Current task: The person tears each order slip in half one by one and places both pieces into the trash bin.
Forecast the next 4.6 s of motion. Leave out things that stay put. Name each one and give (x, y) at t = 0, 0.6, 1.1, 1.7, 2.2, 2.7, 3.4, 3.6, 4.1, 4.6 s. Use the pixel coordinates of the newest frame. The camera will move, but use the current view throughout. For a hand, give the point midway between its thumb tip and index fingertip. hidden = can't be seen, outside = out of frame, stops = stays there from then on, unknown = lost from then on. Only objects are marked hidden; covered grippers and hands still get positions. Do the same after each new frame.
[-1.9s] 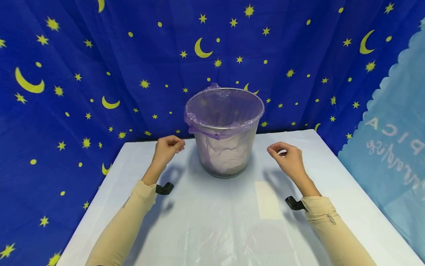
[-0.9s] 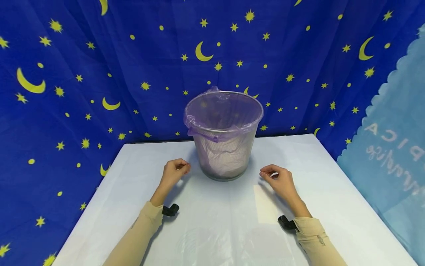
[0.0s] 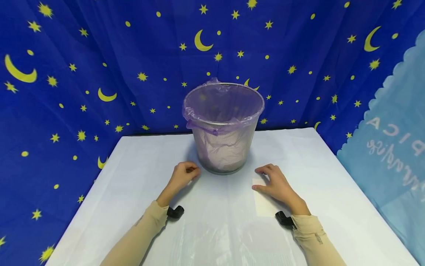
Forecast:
white paper order slip: (265, 198) (264, 198) (254, 203) (247, 201) (244, 202) (232, 201) (229, 201) (229, 200) (229, 194) (229, 186)
left hand: (198, 172) (207, 178) (212, 182) (236, 202) (234, 203) (228, 192) (228, 190) (228, 190) (228, 183) (228, 176)
right hand: (253, 179) (251, 184) (239, 189) (234, 186) (233, 186) (233, 188) (230, 192) (230, 192) (229, 185) (229, 178)

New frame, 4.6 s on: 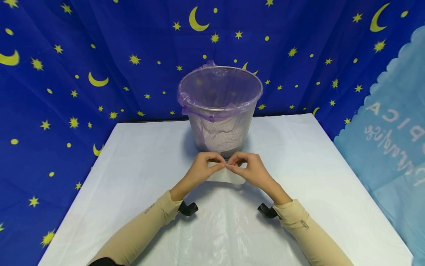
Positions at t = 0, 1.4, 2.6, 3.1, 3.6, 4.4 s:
white paper order slip: (226, 174) (224, 151) (221, 128) (221, 121) (223, 113) (226, 98)
left hand: (225, 165) (223, 142) (220, 116) (220, 108) (222, 98) (223, 80)
right hand: (226, 167) (225, 144) (222, 118) (223, 109) (226, 100) (227, 82)

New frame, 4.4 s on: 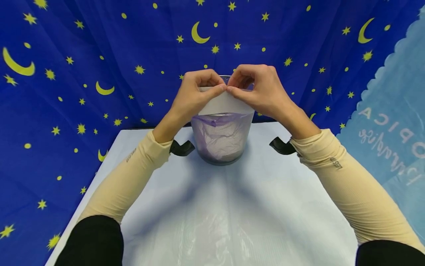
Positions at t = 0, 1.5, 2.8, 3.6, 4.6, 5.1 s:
white paper order slip: (226, 103) (223, 90) (222, 72) (224, 72) (243, 54) (242, 61)
left hand: (223, 87) (220, 75) (220, 55) (221, 58) (219, 71) (212, 64)
right hand: (227, 88) (223, 75) (223, 56) (224, 55) (232, 35) (236, 40)

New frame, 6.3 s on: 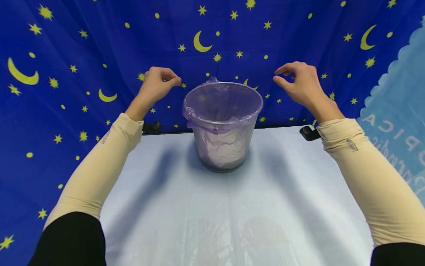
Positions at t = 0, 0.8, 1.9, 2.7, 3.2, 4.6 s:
left hand: (178, 81) (170, 92) (173, 111) (178, 126) (178, 132) (180, 151)
right hand: (274, 74) (286, 87) (285, 116) (283, 130) (281, 138) (274, 157)

